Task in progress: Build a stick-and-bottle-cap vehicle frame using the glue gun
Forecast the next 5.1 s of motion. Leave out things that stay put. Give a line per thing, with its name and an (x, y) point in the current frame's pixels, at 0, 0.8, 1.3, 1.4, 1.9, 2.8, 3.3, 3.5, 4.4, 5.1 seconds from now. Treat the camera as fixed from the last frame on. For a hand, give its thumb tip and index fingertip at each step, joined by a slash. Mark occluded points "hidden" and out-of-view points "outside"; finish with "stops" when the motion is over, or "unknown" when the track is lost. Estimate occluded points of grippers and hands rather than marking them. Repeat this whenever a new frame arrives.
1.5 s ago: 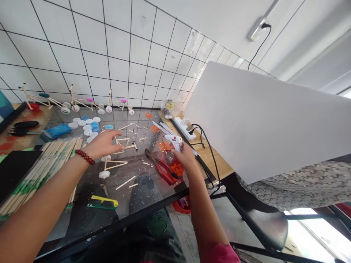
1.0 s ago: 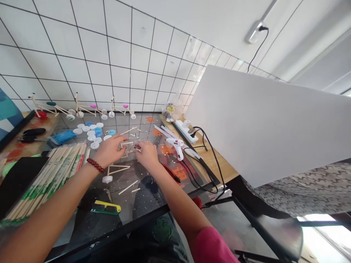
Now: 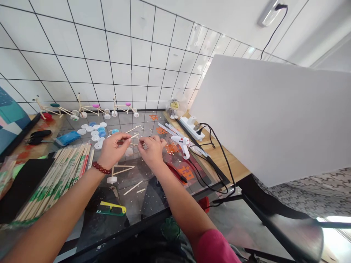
stick frame with handlebar and one bottle-cap wheel: (131, 144) (135, 145) (135, 145) (136, 145) (134, 144) (137, 136) (132, 137) (133, 138) (134, 144) (134, 144)
left hand: (132, 140)/(132, 138) (133, 142)/(134, 141) (132, 142)/(134, 142) (132, 142)/(134, 142) (130, 143)/(132, 143) (126, 132)/(123, 130) (133, 140)/(130, 139) (129, 142)/(127, 137) (131, 143)/(132, 144) (131, 141)/(131, 142)
right hand: (139, 143)/(138, 144) (141, 144)/(139, 144) (141, 144)/(139, 145) (141, 145)/(139, 145) (140, 144)/(139, 145) (143, 136)/(142, 136) (136, 140)/(136, 140) (139, 140)/(139, 139) (140, 143)/(138, 144) (139, 144)/(137, 145)

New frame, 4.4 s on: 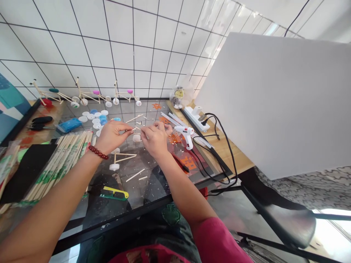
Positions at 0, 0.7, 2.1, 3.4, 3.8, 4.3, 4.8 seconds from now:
stick frame with handlebar and one bottle-cap wheel: (136, 132) (136, 133) (138, 125) (139, 120) (126, 117) stops
left hand: (134, 131)/(134, 132) (133, 130)/(133, 131) (133, 127)/(129, 116) (140, 131)/(135, 123) (126, 122)/(120, 117) (121, 119)/(118, 118) (118, 118)/(125, 121)
right hand: (142, 132)/(140, 132) (142, 133)/(140, 133) (144, 126)/(144, 126) (144, 125)/(145, 126) (149, 127)/(150, 126) (145, 130)/(146, 129) (153, 125)/(153, 121)

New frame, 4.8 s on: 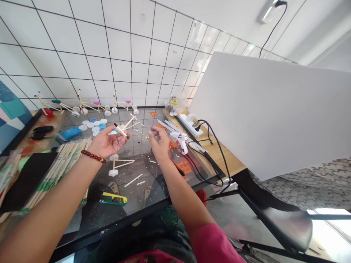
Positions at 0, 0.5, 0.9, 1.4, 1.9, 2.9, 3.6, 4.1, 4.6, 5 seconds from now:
stick frame with handlebar and one bottle-cap wheel: (125, 127) (133, 136) (135, 137) (135, 136) (132, 134) (133, 135) (127, 133) (116, 130) (127, 139) (128, 140)
left hand: (118, 126)/(124, 129) (128, 131)/(130, 136) (132, 130)/(130, 140) (139, 139)/(137, 137) (133, 133)/(129, 132) (134, 135)/(131, 134) (128, 131)/(125, 131) (117, 129)/(113, 129) (127, 138)/(124, 137) (129, 140)/(126, 138)
right hand: (150, 132)/(150, 129) (142, 138)/(138, 130) (144, 138)/(140, 137) (142, 137)/(140, 136) (146, 133)/(146, 130) (145, 134)/(143, 135) (146, 135)/(145, 133) (143, 139)/(141, 137) (138, 140)/(137, 137) (136, 142)/(134, 143)

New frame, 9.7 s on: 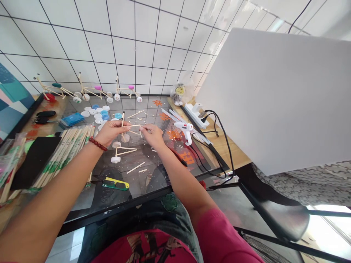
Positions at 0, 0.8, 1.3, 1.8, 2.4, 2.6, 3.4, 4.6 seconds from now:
left hand: (132, 129)/(130, 127) (132, 128)/(130, 126) (134, 128)/(132, 127) (133, 128)/(131, 127) (133, 126)/(130, 120) (135, 128)/(127, 119) (137, 132)/(126, 114) (133, 129)/(124, 112)

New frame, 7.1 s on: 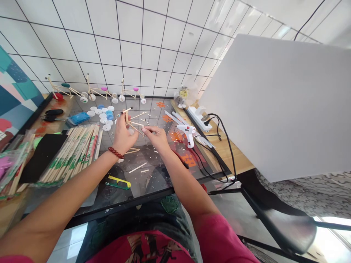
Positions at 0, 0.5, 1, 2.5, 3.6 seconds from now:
stick frame with handlebar and one bottle-cap wheel: (134, 126) (135, 129) (145, 125) (144, 118) (137, 130)
left hand: (138, 131)/(130, 111) (129, 123)/(130, 119) (125, 126)/(126, 118) (138, 115)/(136, 113) (144, 129)/(141, 127)
right hand: (142, 129)/(140, 131) (143, 133)/(144, 130) (165, 134)/(161, 127) (161, 123)/(160, 121) (149, 128)/(146, 128)

